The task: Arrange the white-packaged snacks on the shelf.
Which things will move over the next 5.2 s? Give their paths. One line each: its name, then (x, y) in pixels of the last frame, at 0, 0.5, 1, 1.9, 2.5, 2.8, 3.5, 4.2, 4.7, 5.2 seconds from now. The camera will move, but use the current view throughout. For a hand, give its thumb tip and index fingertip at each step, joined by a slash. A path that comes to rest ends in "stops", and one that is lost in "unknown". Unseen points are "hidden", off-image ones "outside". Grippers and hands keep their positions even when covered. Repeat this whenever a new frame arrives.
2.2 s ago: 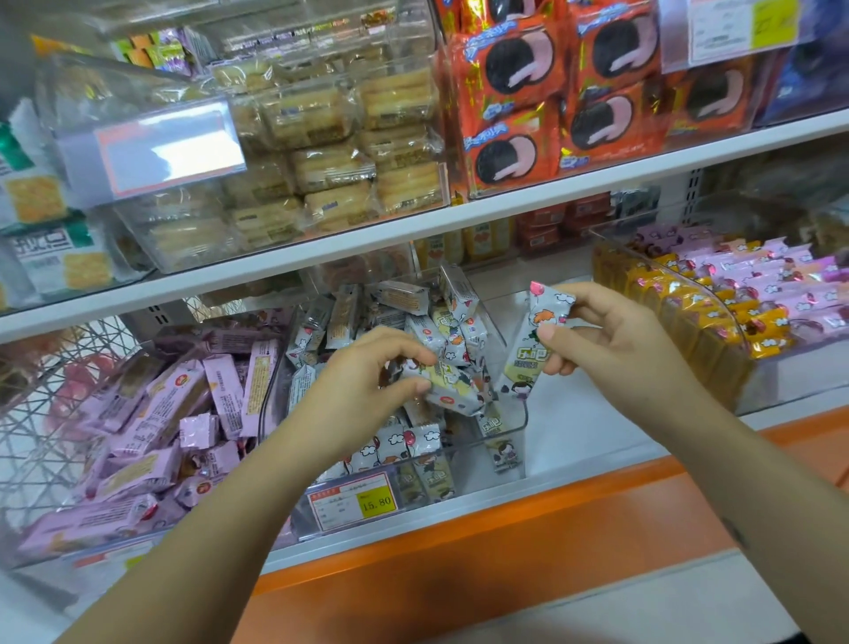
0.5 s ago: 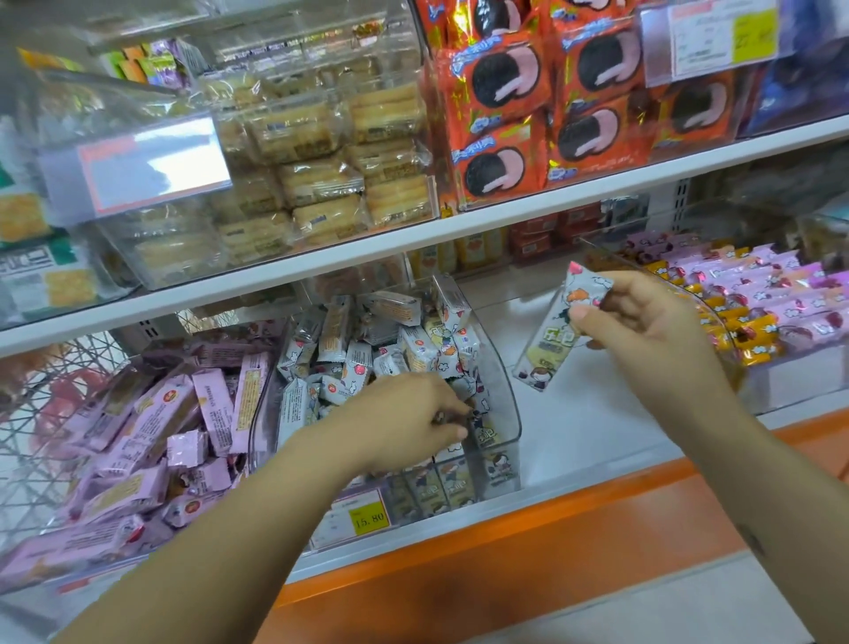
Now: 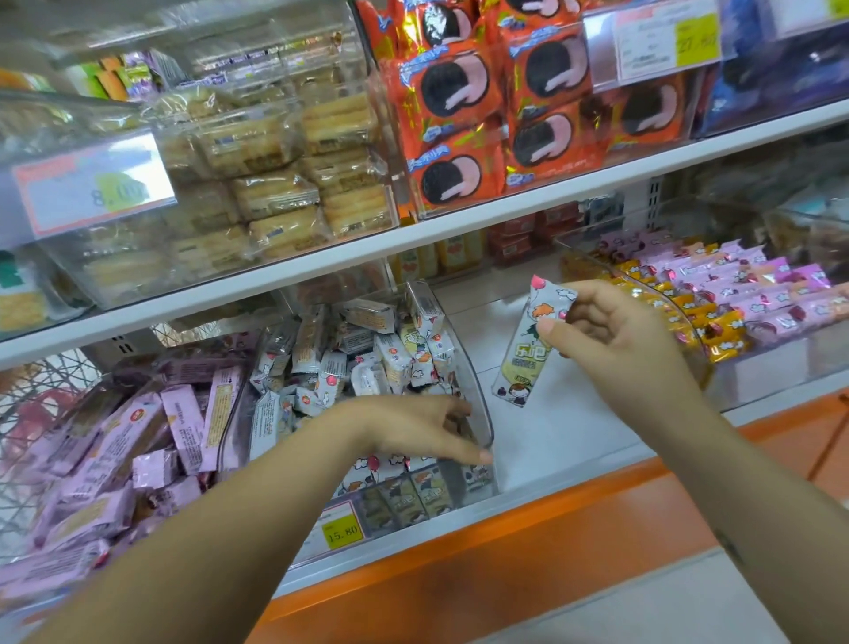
white cartoon snack packet: (533, 341) (535, 347) (528, 349) (495, 362) (499, 362) (481, 362) (466, 406) (476, 435) (478, 450) (481, 465)
white cartoon snack packet: hidden hidden (467, 428) (439, 390) (456, 368) (436, 360) (450, 443) (457, 475) stops
left hand: (495, 456)/(474, 412) (499, 493)/(478, 427) (476, 465)/(468, 407) (454, 402)/(450, 369) (465, 409)/(425, 307) (449, 383)/(444, 342) (464, 433)/(450, 391) (491, 420)/(466, 432) (489, 435)/(451, 445) (483, 432)/(472, 443)
right hand: (536, 320)/(538, 302) (536, 323)/(539, 308) (530, 326)/(531, 306) (496, 347)/(496, 325) (500, 346)/(498, 323) (489, 353)/(483, 327) (463, 400)/(451, 378) (481, 406)/(467, 360) (484, 429)/(481, 402) (480, 430)/(479, 407)

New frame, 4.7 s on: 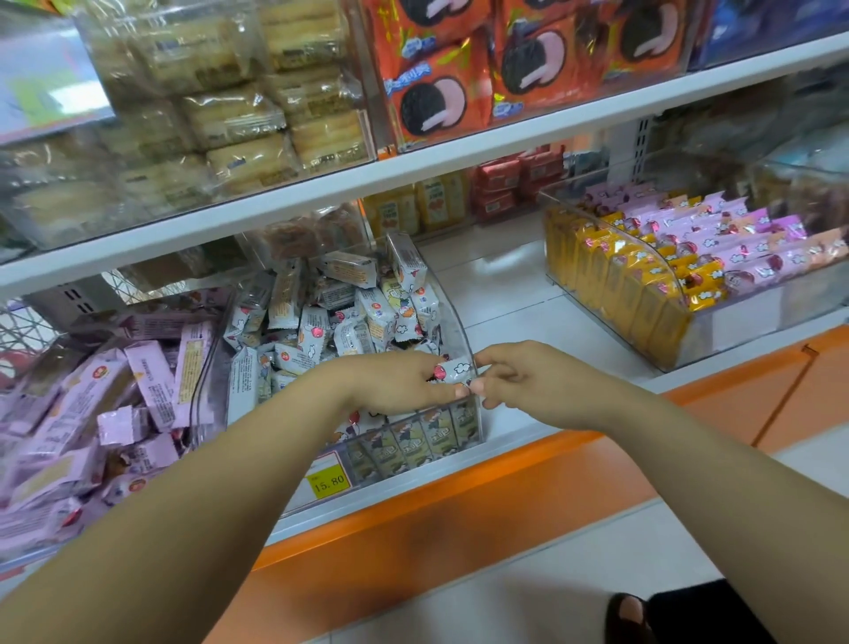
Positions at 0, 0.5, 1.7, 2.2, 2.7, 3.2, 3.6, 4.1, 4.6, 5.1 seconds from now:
white cartoon snack packet: (460, 401) (463, 415) hidden hidden (403, 424) (403, 424) (403, 424) (403, 424) (403, 424) hidden
white cartoon snack packet: hidden hidden (271, 372) (271, 357) (315, 273) (346, 252) (337, 254) stops
white cartoon snack packet: hidden hidden hidden hidden (288, 339) (288, 339) (288, 339) (305, 333) (380, 296) (427, 362)
left hand: (472, 386)/(434, 398) (465, 383)/(454, 396) (200, 440)/(220, 423) (185, 427)/(211, 409) (189, 396)/(208, 378) (191, 391)/(212, 371) (174, 375)/(193, 359) (184, 396)/(201, 381) (194, 398)/(212, 381) (214, 402)/(226, 389)
right hand: (467, 380)/(463, 355) (463, 380)/(461, 360) (311, 390)/(300, 363) (229, 382)/(242, 326) (321, 278)/(310, 255) (365, 256)/(383, 249) (285, 357)/(284, 318) (289, 350)/(310, 299) (380, 304)/(389, 268) (409, 374)/(419, 373)

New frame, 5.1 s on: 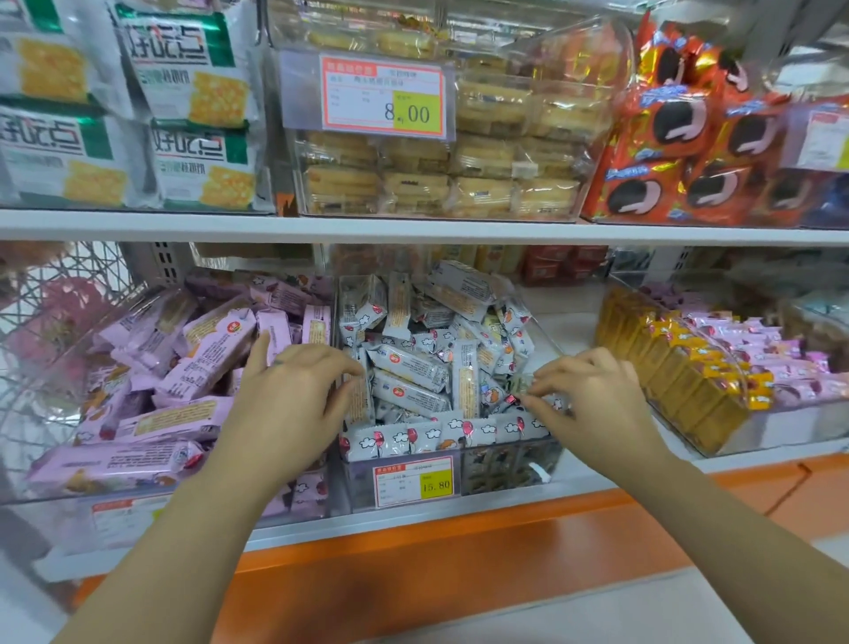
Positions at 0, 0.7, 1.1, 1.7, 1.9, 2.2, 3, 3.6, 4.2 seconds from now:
white cartoon snack packet: (358, 389) (358, 389) (356, 384) (531, 366) (522, 374) (524, 377) (519, 384) (519, 384) hidden
white cartoon snack packet: (466, 378) (466, 378) (466, 378) (466, 378) (466, 378) (466, 378) (554, 321) (544, 358) (539, 363)
left hand: (349, 383)/(356, 374) (309, 373)/(320, 365) (314, 378)/(329, 365) (337, 386)/(352, 377) (339, 389)/(353, 380) (335, 390)/(351, 380) (340, 390)/(353, 379) (336, 388)/(352, 378) (321, 376)/(337, 370)
right hand: (523, 403)/(532, 404) (340, 384)/(355, 338) (340, 381)/(337, 334) (526, 367)/(535, 347) (509, 371)/(510, 348) (499, 379)/(495, 347) (554, 322)/(573, 309) (534, 363)/(538, 355) (390, 383)/(394, 341)

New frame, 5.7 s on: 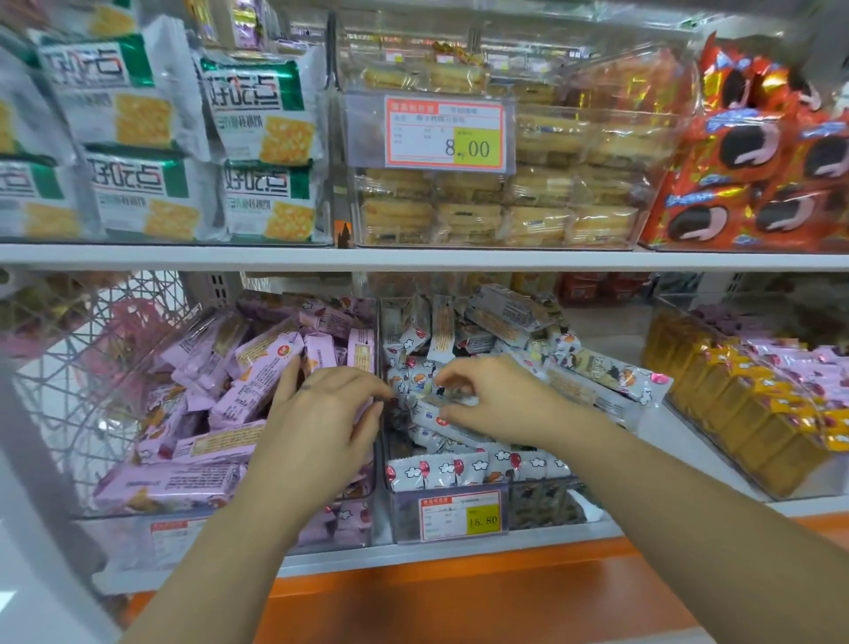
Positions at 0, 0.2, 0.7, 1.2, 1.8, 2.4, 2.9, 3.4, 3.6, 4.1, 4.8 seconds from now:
white cartoon snack packet: (448, 425) (431, 421) (492, 328) (405, 315) (392, 322) stops
white cartoon snack packet: hidden hidden (430, 410) (430, 410) (430, 410) (431, 404) (520, 315) (461, 307) (462, 313) (462, 313) hidden
white cartoon snack packet: hidden hidden hidden hidden hidden hidden (439, 410) (439, 410) (439, 410) (437, 412) (470, 331)
left hand: (376, 405)/(391, 397) (372, 401)/(386, 395) (365, 405)/(381, 394) (352, 391)/(369, 385) (363, 403)/(377, 397) (368, 397)/(384, 392) (375, 409)/(390, 397) (369, 398)/(385, 394) (367, 401)/(383, 393) (364, 400)/(382, 387) (364, 398)/(380, 387)
right hand: (433, 407)/(428, 377) (422, 422)/(417, 381) (495, 327)/(507, 317) (396, 324)/(398, 315) (434, 401)/(427, 390) (436, 413)/(424, 383) (533, 319)/(550, 305) (460, 321)/(473, 331) (471, 328)/(483, 320) (429, 401)/(420, 392) (458, 348)/(458, 313)

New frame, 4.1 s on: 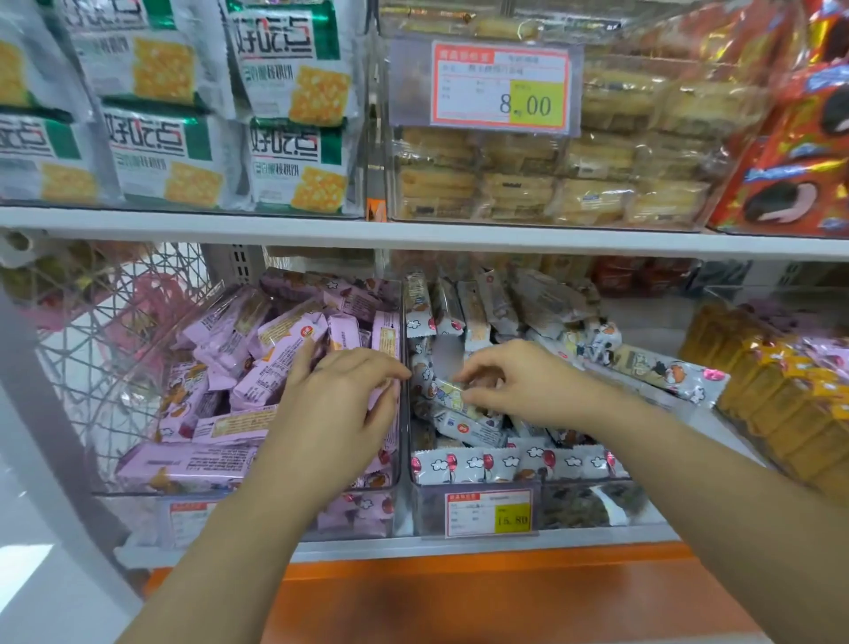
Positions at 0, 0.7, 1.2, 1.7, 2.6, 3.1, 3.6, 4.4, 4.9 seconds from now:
white cartoon snack packet: (464, 402) (505, 317) (462, 302) (467, 298) stops
white cartoon snack packet: hidden (505, 425) (505, 425) (505, 425) (485, 393) (615, 340) (614, 405) hidden hidden
white cartoon snack packet: hidden (454, 419) (454, 419) (454, 419) (454, 419) (454, 419) (454, 419) (438, 419) (509, 360)
left hand: (390, 387)/(408, 374) (389, 384)/(406, 373) (387, 378)/(402, 368) (392, 384)/(408, 374) (394, 389)/(410, 379) (409, 388)/(423, 383) (401, 392)/(417, 380) (388, 384)/(400, 379) (428, 390)/(432, 359)
right hand: (456, 390)/(447, 380) (491, 335)/(493, 297) (450, 319)/(463, 281) (465, 323)/(464, 277) (478, 394)/(473, 359) (624, 345)/(638, 336) (590, 430)/(590, 413) (423, 420)/(445, 455) (506, 353)/(497, 339)

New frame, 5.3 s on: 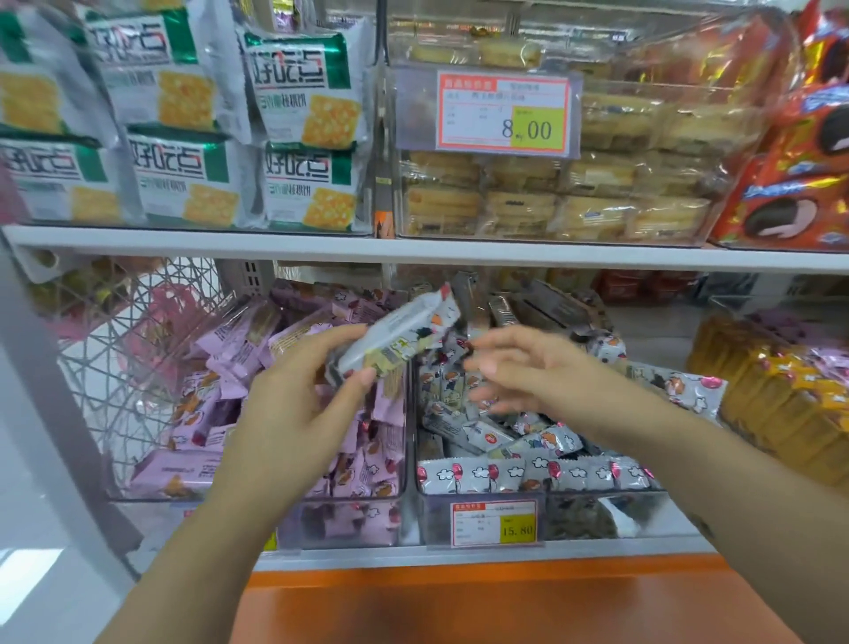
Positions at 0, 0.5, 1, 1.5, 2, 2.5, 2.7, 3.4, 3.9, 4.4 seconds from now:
white cartoon snack packet: (395, 337) (370, 355) (381, 360) (389, 369) (382, 368) (423, 386) (426, 384) (490, 367) (490, 363) (433, 424)
white cartoon snack packet: hidden hidden hidden hidden (429, 419) (469, 423) (477, 413) (514, 399) (505, 402) (460, 423)
left hand: (370, 371)/(375, 329) (350, 379)/(351, 338) (367, 378)/(366, 339) (374, 381)/(375, 338) (372, 377)/(369, 339) (420, 383)/(408, 328) (423, 374)/(411, 324) (472, 405)/(469, 362) (457, 410)/(463, 351) (413, 396)/(434, 375)
right hand: (474, 365)/(460, 342) (417, 426)/(422, 418) (432, 412)/(426, 415) (431, 421)/(405, 397) (433, 427)/(414, 415) (472, 396)/(484, 401) (487, 379)/(490, 380) (548, 359)/(540, 364) (512, 368)/(493, 334) (424, 443)/(430, 421)

